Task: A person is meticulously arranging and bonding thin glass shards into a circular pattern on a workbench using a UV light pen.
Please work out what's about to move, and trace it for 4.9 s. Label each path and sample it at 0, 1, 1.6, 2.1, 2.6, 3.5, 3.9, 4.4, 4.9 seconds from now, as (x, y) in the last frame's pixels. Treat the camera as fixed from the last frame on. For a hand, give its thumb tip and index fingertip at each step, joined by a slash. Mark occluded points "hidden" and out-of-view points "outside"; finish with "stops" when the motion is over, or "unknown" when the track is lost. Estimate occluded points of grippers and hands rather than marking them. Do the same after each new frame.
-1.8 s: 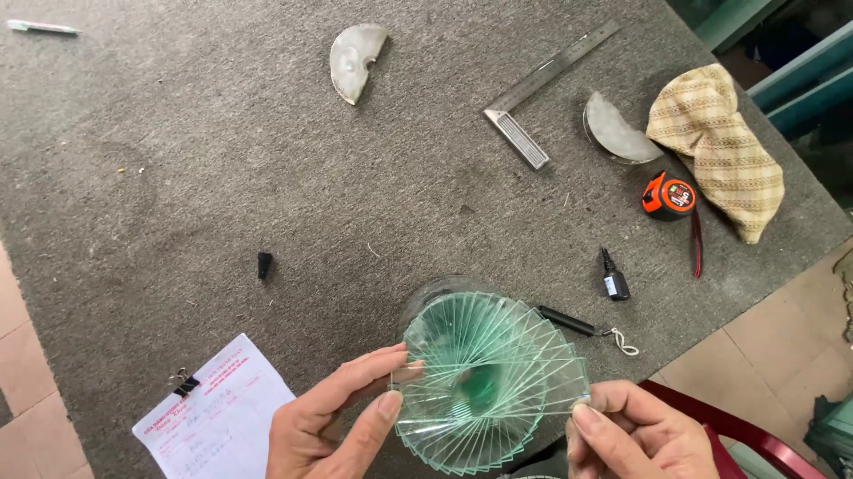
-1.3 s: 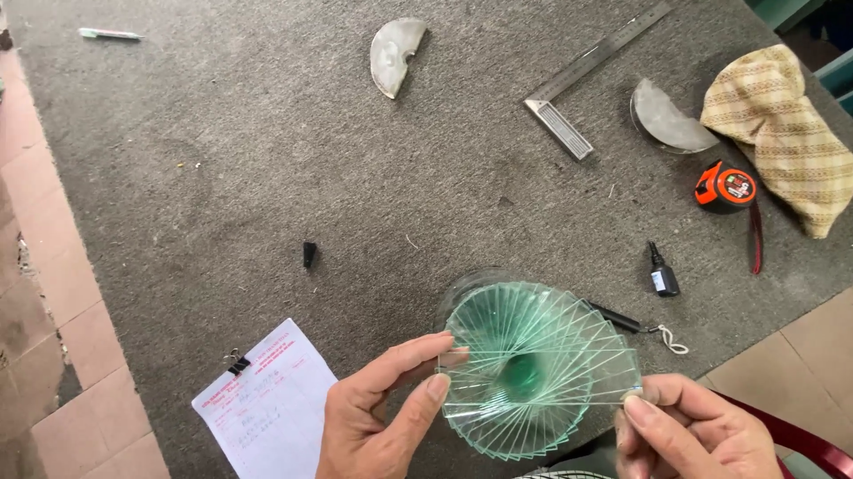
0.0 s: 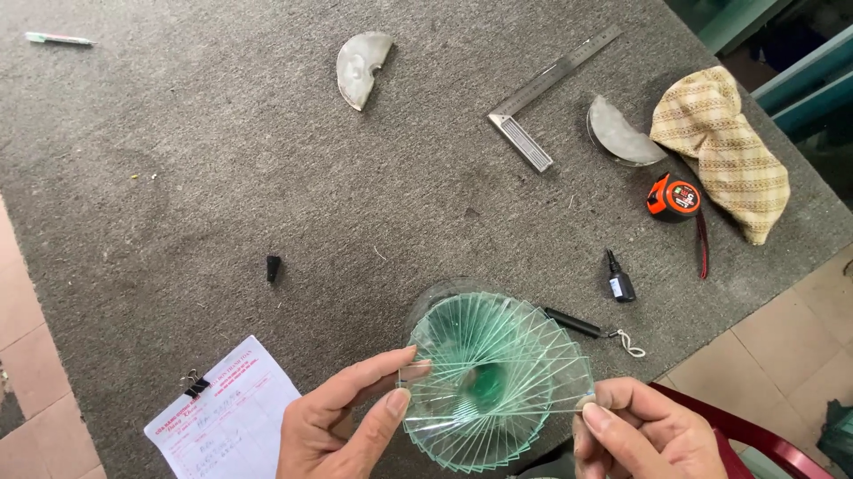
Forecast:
black UV flashlight pen: (573, 322) (573, 322) (573, 322) (573, 322) (573, 322) (778, 334) (679, 425) (632, 410) (618, 412)
right hand: (587, 410)/(583, 425) (589, 405)/(585, 424) (589, 405)/(589, 432) (592, 409)/(585, 420) (601, 353)/(608, 331) (790, 312)/(784, 373) (708, 458)/(689, 396) (634, 412)/(635, 377) (617, 419)/(619, 394)

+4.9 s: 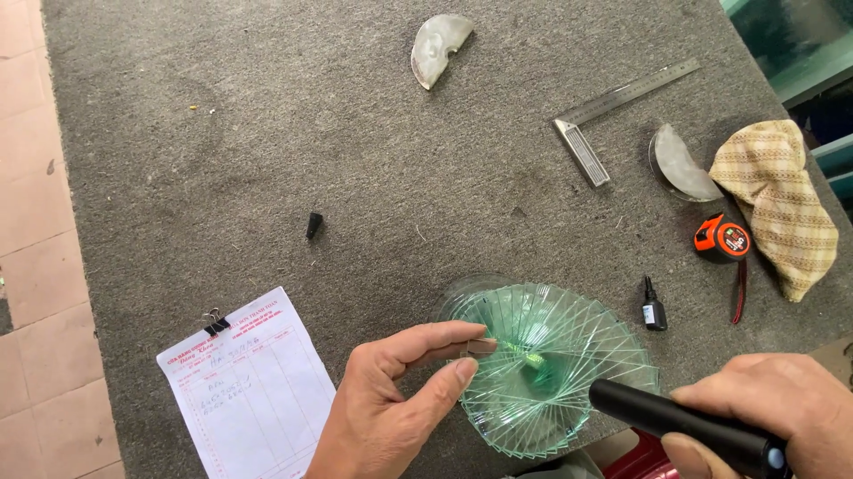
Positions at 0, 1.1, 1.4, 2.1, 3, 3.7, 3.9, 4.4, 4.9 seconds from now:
black UV flashlight pen: (688, 426) (715, 418) (758, 390) (710, 415) (681, 415) (787, 416) (806, 416) (721, 415) (724, 413)
left hand: (471, 365)/(488, 332) (473, 364)/(487, 333) (474, 364)/(489, 333) (474, 365)/(489, 334) (479, 378)/(487, 323) (473, 381)/(476, 317) (480, 405)/(472, 318) (479, 400)/(480, 324) (481, 396)/(481, 328)
right hand: (665, 436)/(666, 413) (706, 426)/(704, 383) (796, 403)/(771, 355) (707, 425)/(703, 378) (678, 427)/(672, 381) unknown

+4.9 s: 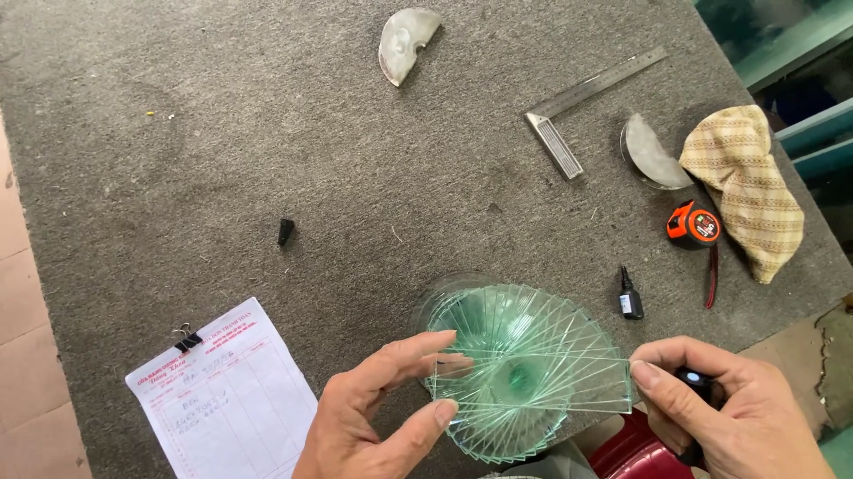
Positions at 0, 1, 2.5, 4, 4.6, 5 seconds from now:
black UV flashlight pen: (693, 406) (695, 405) (709, 399) (781, 385) (752, 396) (721, 399)
left hand: (453, 405)/(451, 334) (455, 410)/(451, 335) (459, 410)/(454, 338) (457, 413)/(453, 339) (462, 431)/(447, 326) (461, 432)/(451, 327)
right hand: (637, 370)/(629, 384) (637, 371)/(627, 381) (669, 375)/(653, 349) outside/(751, 341) (708, 359)/(690, 346) (666, 365)/(645, 353)

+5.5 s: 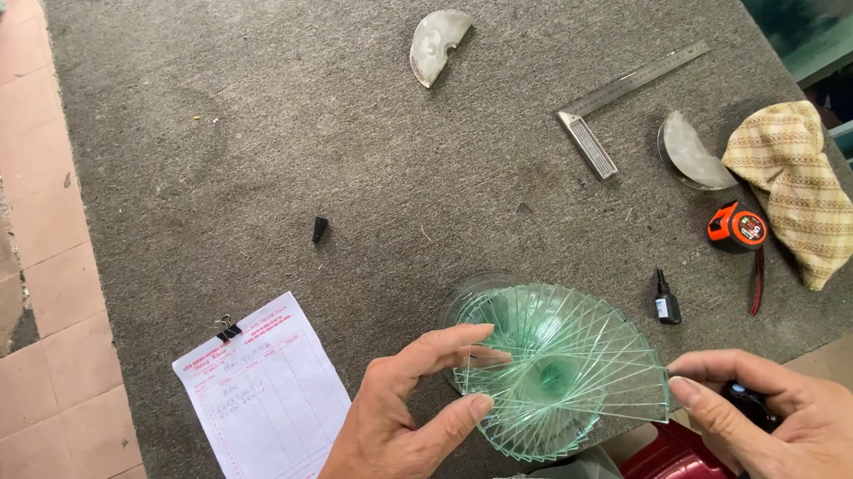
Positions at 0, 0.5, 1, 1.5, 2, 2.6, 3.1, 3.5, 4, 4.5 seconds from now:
black UV flashlight pen: (749, 408) (748, 409) (742, 411) (742, 409) (797, 430) (698, 419) (691, 419) (692, 417) (689, 413) (702, 407)
right hand: (674, 383)/(666, 384) (671, 383)/(664, 387) (668, 387)/(659, 390) (671, 385)/(661, 383) outside/(760, 356) (747, 458)/(763, 475) (746, 472)/(739, 462) (740, 458)/(750, 455) (719, 458)/(735, 462) (754, 454)/(749, 436)

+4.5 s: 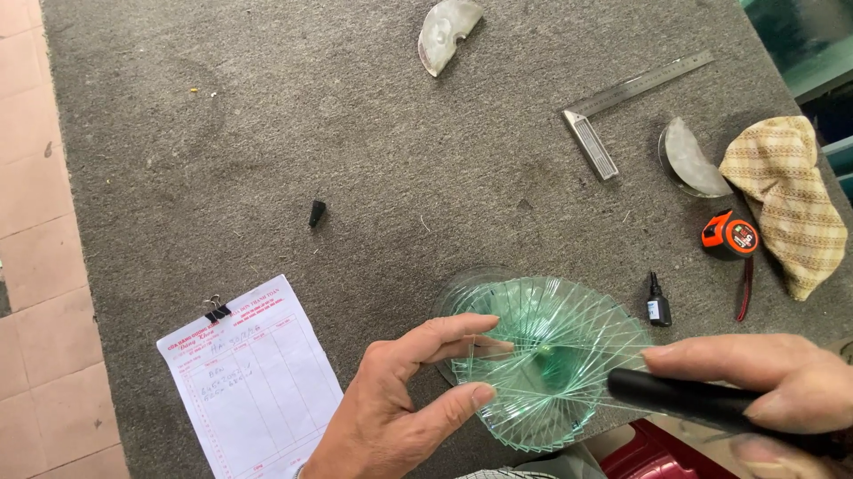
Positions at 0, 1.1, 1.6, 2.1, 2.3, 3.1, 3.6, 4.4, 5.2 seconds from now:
black UV flashlight pen: (706, 404) (707, 410) (708, 408) (703, 406) (704, 407) (744, 409) (718, 418) (736, 396) (749, 387)
left hand: (493, 391)/(497, 322) (475, 376)/(491, 314) (467, 376)/(485, 310) (469, 401)/(473, 304) (418, 360)/(448, 298) (420, 384)/(408, 324) (370, 356)/(391, 318) (421, 383)/(392, 342) (422, 383)/(391, 342)
right hand: (758, 452)/(752, 434) (749, 450)/(750, 428) (747, 449)/(747, 433) (733, 452)/(742, 420) (730, 454)/(740, 420) (733, 433)/(778, 345) (732, 436)/(704, 384) (740, 436)/(753, 349) (749, 422)/(743, 342)

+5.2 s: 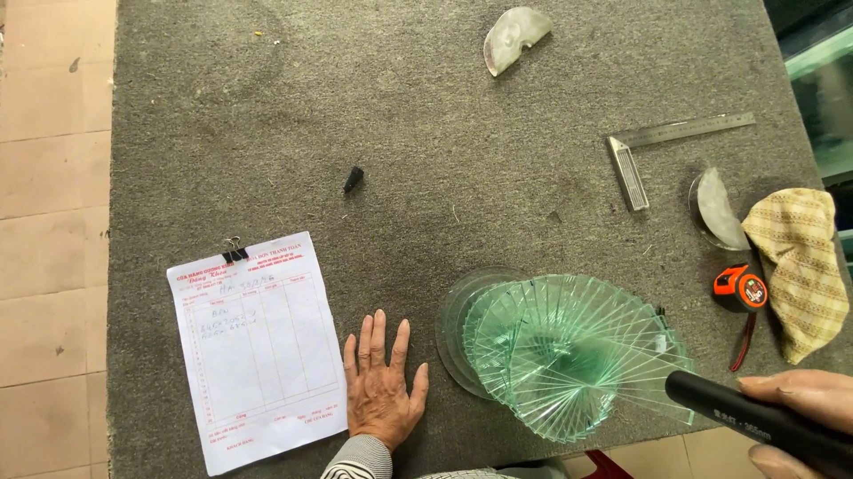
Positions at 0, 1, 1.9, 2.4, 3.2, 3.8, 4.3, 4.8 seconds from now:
black UV flashlight pen: (762, 423) (717, 421) (721, 420) (722, 417) (710, 424) (707, 429) (707, 424) (701, 418)
right hand: (754, 457)/(765, 380) (676, 438)/(711, 365) (677, 449)/(711, 367) (680, 449)/(712, 368) (674, 450)/(698, 374) (680, 456)/(696, 384) (683, 452)/(691, 383) (683, 445)/(686, 380)

